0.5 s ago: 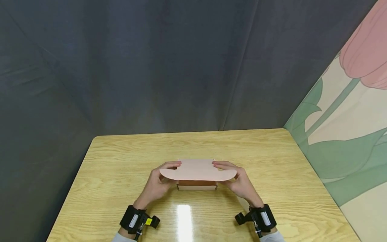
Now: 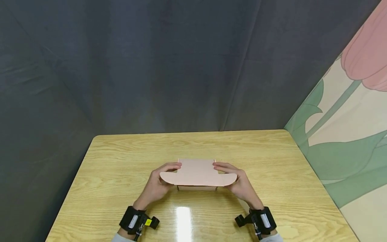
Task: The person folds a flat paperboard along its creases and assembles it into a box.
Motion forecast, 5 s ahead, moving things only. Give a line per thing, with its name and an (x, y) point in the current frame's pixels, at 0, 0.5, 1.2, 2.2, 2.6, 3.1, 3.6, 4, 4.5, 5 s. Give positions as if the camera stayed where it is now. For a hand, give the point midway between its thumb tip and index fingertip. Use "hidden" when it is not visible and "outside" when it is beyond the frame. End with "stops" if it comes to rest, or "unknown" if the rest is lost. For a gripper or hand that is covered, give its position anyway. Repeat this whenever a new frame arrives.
pink paperboard box: (197, 175) (198, 176) (197, 177) (197, 174) (197, 172) (196, 168) stops
right hand: (222, 176) (220, 180) (222, 171) (219, 169) (218, 167) (217, 170) stops

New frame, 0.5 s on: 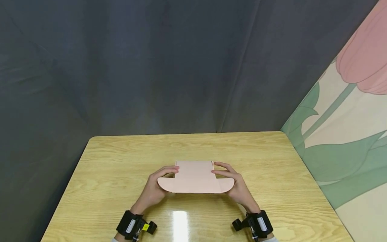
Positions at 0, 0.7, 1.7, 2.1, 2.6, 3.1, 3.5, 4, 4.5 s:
pink paperboard box: (195, 178) (195, 178) (194, 176) (195, 173) (194, 170) stops
left hand: (182, 180) (181, 173) stops
right hand: (218, 181) (219, 173) (216, 171) (216, 169) (214, 172) stops

